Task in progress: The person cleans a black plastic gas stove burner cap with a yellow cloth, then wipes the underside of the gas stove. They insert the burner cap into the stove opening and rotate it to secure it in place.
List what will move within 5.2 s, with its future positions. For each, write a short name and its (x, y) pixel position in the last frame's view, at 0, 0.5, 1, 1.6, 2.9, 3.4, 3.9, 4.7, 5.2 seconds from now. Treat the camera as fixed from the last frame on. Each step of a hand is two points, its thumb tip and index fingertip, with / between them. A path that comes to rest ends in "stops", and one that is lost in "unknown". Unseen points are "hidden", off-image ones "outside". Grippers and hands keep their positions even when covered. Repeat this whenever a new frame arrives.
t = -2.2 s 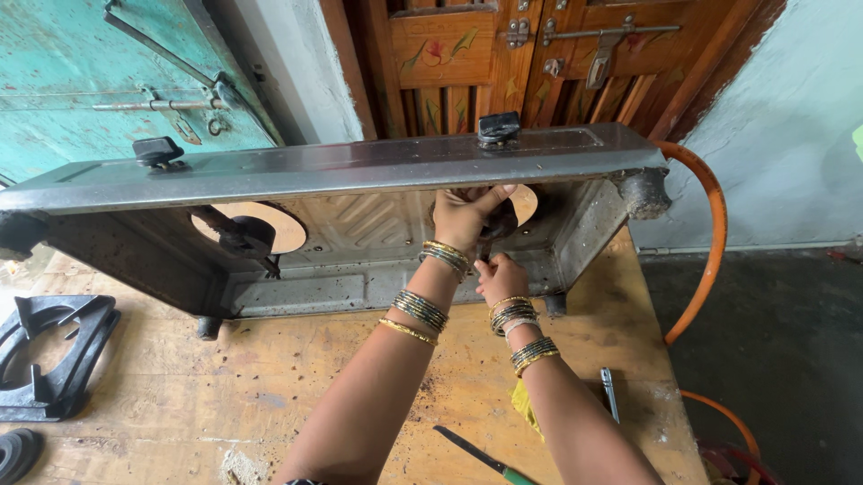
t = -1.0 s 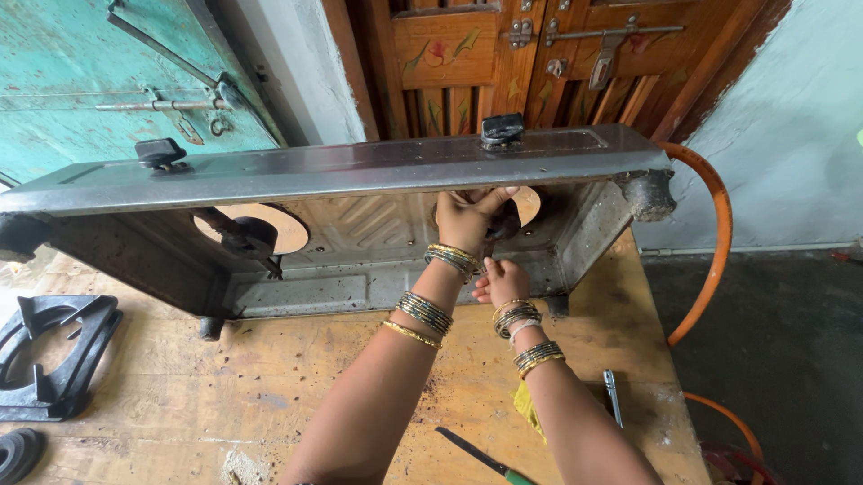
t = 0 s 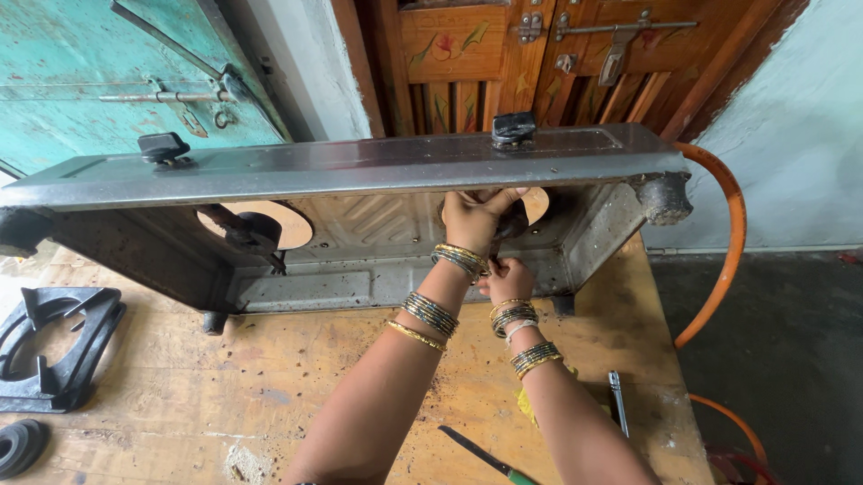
right hand: (489, 262)/(490, 265) (503, 256)/(490, 261) (496, 258)/(492, 273) (497, 258)/(492, 270) (499, 259)/(506, 274) (489, 261)/(506, 264) (498, 256)/(493, 269) (503, 256)/(492, 273) (492, 261)/(502, 263)

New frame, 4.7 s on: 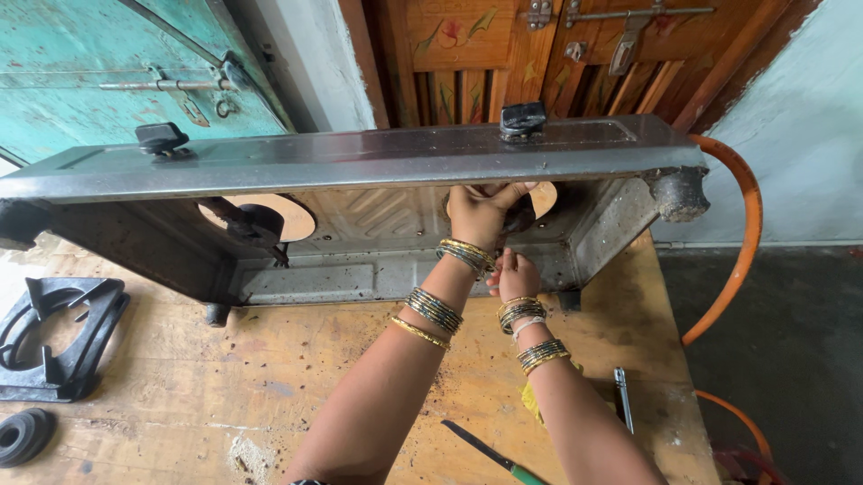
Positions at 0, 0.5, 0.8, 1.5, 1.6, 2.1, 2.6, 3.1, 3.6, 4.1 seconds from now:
left hand: (528, 183)/(512, 179) (529, 183)/(519, 180) (528, 182)/(514, 174) (525, 183)/(512, 173) (525, 181)/(510, 172) (530, 182)/(520, 179) (530, 182)/(516, 179) (532, 187)/(501, 199) (526, 189)/(515, 178) (525, 185)/(518, 179)

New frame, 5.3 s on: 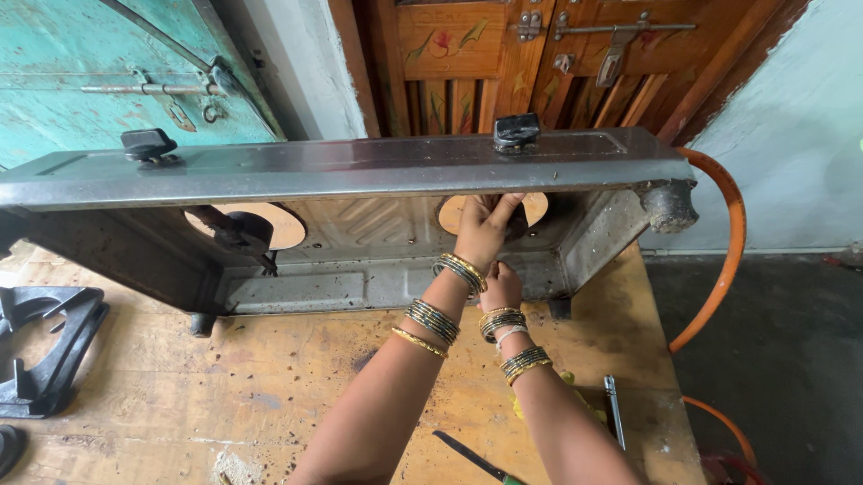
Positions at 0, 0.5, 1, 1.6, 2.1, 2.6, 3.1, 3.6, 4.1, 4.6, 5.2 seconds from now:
stainless steel gas stove: (353, 220) (358, 219) (358, 223) (353, 228) (351, 233) (365, 236) (369, 233) (365, 235) (367, 235) (374, 225) (338, 246)
dark stove burner with pipe: (510, 222) (515, 222) (514, 226) (496, 222) (488, 234) (490, 227) (490, 227) (487, 229) (486, 228) (498, 228) (495, 228)
left hand: (521, 191)/(526, 188) (523, 193)/(528, 188) (523, 196)/(526, 193) (497, 211)/(483, 191) (493, 252)/(493, 232) (250, 239)/(210, 229) (205, 208)/(178, 196) (206, 204)/(185, 197) (206, 207)/(182, 201) (352, 275)/(353, 262) (460, 213)/(470, 157)
right hand: (492, 259)/(483, 276) (489, 259)/(479, 268) (496, 259)/(483, 261) (526, 220)/(532, 206) (509, 196)/(511, 188) (518, 185)/(517, 174) (522, 185)/(523, 177) (517, 187)/(519, 179) (515, 187)/(516, 186) (524, 186)/(527, 174) (507, 198)/(523, 184)

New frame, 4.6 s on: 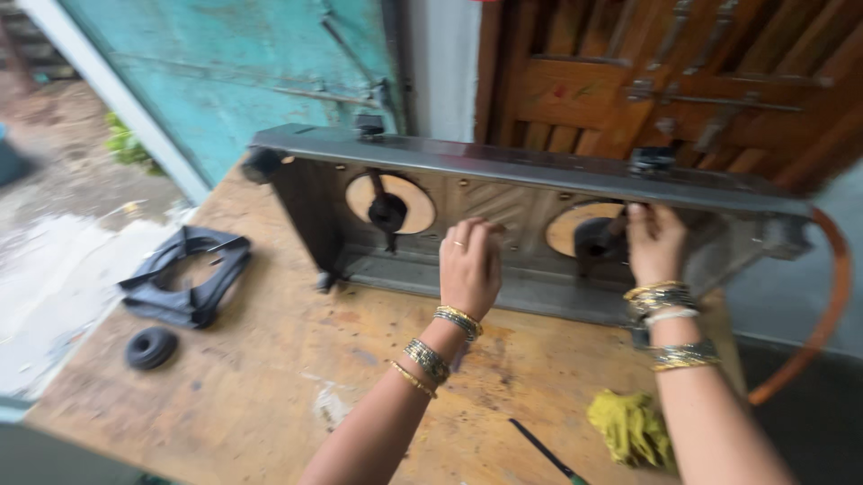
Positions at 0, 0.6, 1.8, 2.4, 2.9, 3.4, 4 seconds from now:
stainless steel gas stove: (502, 213) (479, 217) (479, 213) (480, 211) (479, 209) (487, 206) (478, 209)
left hand: (489, 242)/(493, 231) (592, 205)/(611, 161) (582, 209)/(606, 163) (626, 211)/(625, 165) (622, 208)/(615, 167) (626, 201)/(618, 168) (585, 238)/(575, 223)
right hand: (633, 205)/(635, 197) (615, 213)/(630, 204) (619, 238)/(626, 221) (618, 215)/(625, 210) (622, 248)/(624, 238) (566, 282)/(563, 289) (564, 278)/(556, 290)

